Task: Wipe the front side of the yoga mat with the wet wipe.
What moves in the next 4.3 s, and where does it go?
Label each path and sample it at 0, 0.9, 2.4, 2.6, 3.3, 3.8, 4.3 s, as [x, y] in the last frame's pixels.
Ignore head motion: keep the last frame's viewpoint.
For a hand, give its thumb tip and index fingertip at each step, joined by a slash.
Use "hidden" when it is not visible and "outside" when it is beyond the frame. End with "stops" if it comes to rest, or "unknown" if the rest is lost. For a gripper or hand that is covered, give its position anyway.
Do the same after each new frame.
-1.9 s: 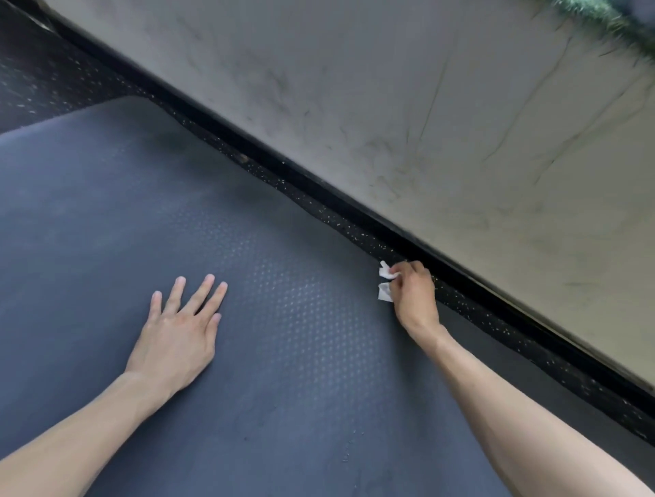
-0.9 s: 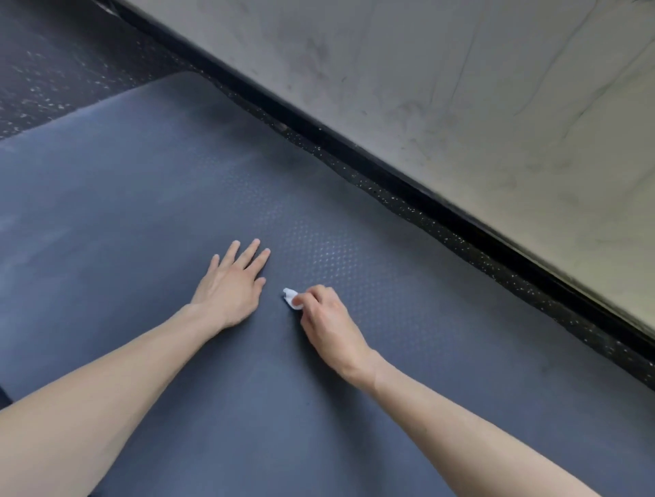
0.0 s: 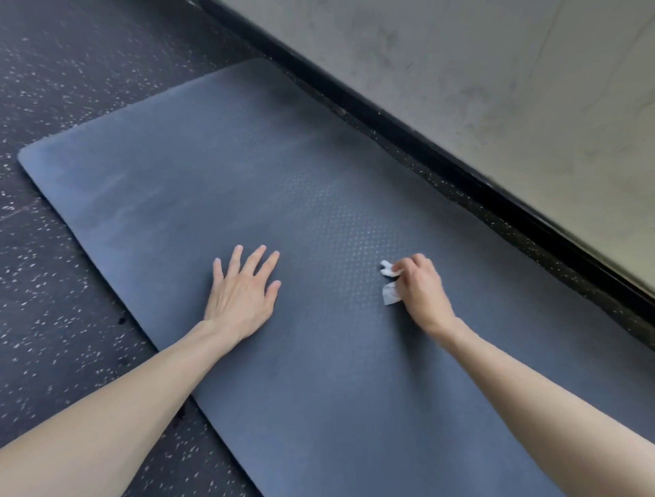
white wet wipe: [391, 283] [366, 298] [365, 336] [279, 400] [335, 349] [440, 284] [456, 266]
left hand: [274, 279]/[271, 249] [224, 321]/[215, 288] [260, 350]/[231, 316] [275, 332]/[245, 313] [339, 307]/[332, 285] [377, 287]/[364, 268] [407, 265]/[401, 242]
right hand: [405, 282]/[397, 274] [381, 294]/[374, 292] [380, 339]/[371, 327] [305, 404]/[291, 400] [349, 359]/[340, 354] [450, 284]/[444, 273] [460, 268]/[453, 262]

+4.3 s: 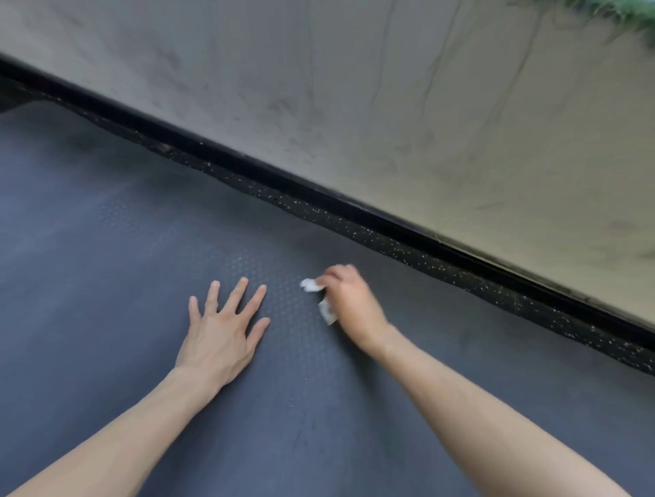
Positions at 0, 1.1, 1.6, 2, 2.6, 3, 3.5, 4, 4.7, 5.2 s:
white wet wipe: [320, 297] [326, 305] [383, 323] [255, 422] [196, 489] [310, 404] outside outside outside outside
left hand: [262, 317]/[257, 287] [249, 330]/[243, 292] [221, 372]/[221, 331] [206, 401]/[202, 356] [174, 444]/[162, 389] [141, 446]/[127, 398] outside/[96, 452] outside outside outside
right hand: [325, 298]/[317, 293] [346, 320]/[337, 314] [400, 323]/[390, 311] [282, 424]/[269, 418] [220, 490]/[213, 487] [324, 391]/[313, 388] outside outside outside outside

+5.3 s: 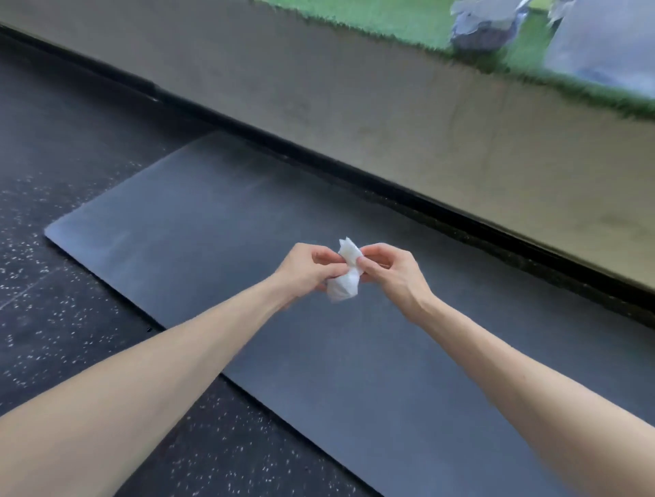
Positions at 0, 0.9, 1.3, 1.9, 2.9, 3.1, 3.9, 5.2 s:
white wet wipe: [345, 272] [356, 248] [351, 263] [355, 269] [365, 295] [373, 307] [321, 371] [324, 353]
left hand: [345, 269]/[348, 267] [331, 230]/[332, 231] [315, 225]/[321, 221] [339, 273]/[335, 263] [364, 271]/[365, 285] [372, 291]/[376, 292] [277, 365]/[279, 366] [291, 348]/[290, 322]
right hand: [359, 259]/[353, 258] [397, 234]/[382, 239] [374, 260]/[379, 247] [374, 259]/[376, 246] [375, 281]/[364, 298] [377, 286]/[374, 274] [323, 364]/[322, 353] [324, 346]/[332, 355]

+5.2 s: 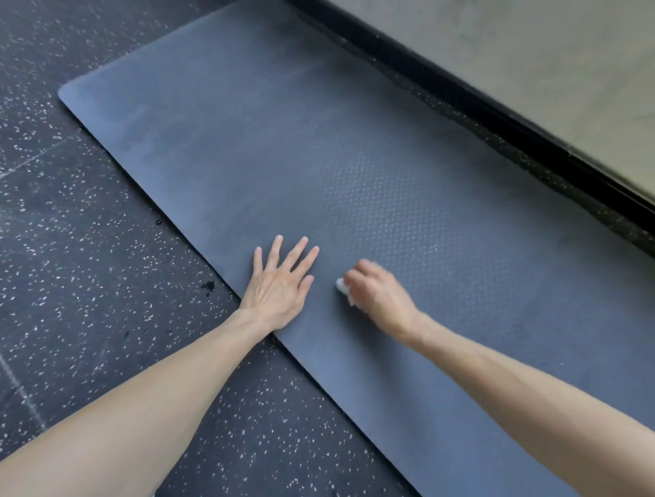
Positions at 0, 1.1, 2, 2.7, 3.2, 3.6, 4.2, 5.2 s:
white wet wipe: [345, 290] [386, 253] [486, 179] [503, 157] [511, 162] [514, 170] [496, 190] [468, 197]
left hand: [308, 275]/[312, 246] [364, 231]/[363, 207] [412, 187]/[410, 163] [413, 191]/[399, 177] [413, 191]/[399, 176] [413, 191]/[399, 176] [414, 190]/[399, 174] [415, 185]/[404, 169]
right hand: [347, 282]/[355, 294] [401, 267]/[385, 264] [502, 193]/[500, 193] [524, 163]/[518, 167] [517, 165]/[507, 166] [518, 174]/[514, 171] [503, 193]/[494, 182] [478, 202]/[473, 207]

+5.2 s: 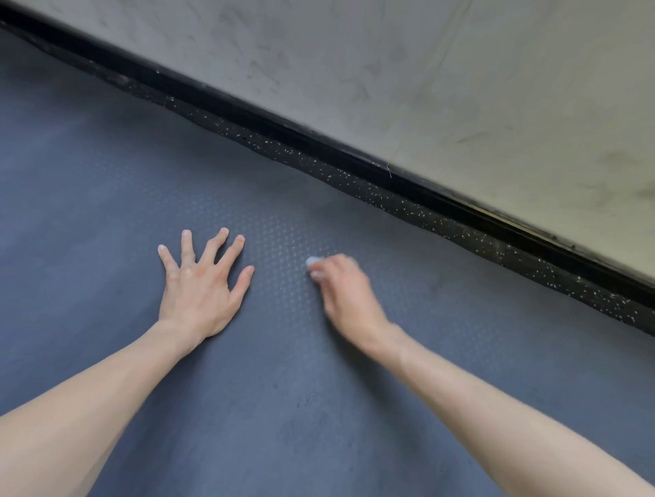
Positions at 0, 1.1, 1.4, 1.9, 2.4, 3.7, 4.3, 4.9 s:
white wet wipe: [314, 266] [374, 259] [239, 370] [317, 315] [359, 333] [328, 400] outside outside
left hand: [247, 265]/[234, 240] [242, 289]/[230, 249] [241, 311]/[233, 268] [226, 360]/[222, 314] [203, 399]/[195, 347] [120, 473]/[114, 413] [98, 491]/[102, 429] [192, 449]/[192, 393]
right hand: [327, 271]/[325, 277] [398, 272]/[380, 262] [268, 379]/[245, 367] [332, 328]/[322, 320] [379, 348]/[365, 330] [343, 410]/[331, 392] outside/[198, 485] outside

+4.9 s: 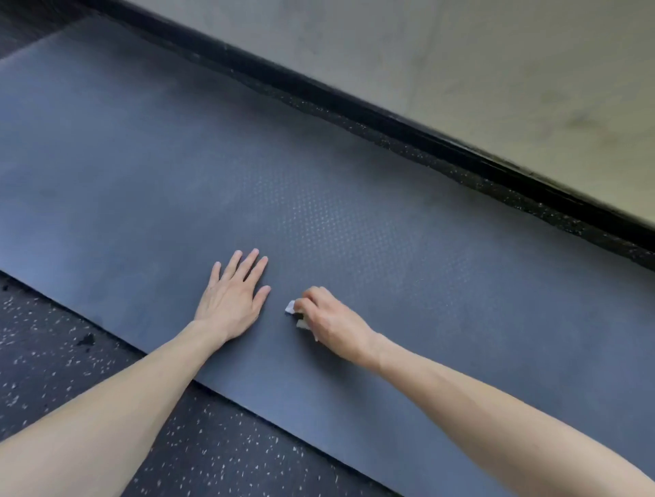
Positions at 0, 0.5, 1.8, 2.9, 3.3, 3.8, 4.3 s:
white wet wipe: [298, 315] [307, 301] [372, 232] [440, 195] [443, 214] [373, 255] [389, 265]
left hand: [265, 284]/[262, 256] [305, 257]/[301, 229] [369, 210]/[368, 188] [370, 211]/[366, 191] [370, 210]/[368, 188] [367, 239]/[368, 216] [364, 246]/[366, 222]
right hand: [304, 315]/[298, 308] [327, 309]/[311, 302] [382, 236]/[371, 232] [449, 207]/[440, 202] [447, 215]/[446, 214] [385, 264]/[377, 258] [403, 278]/[396, 272]

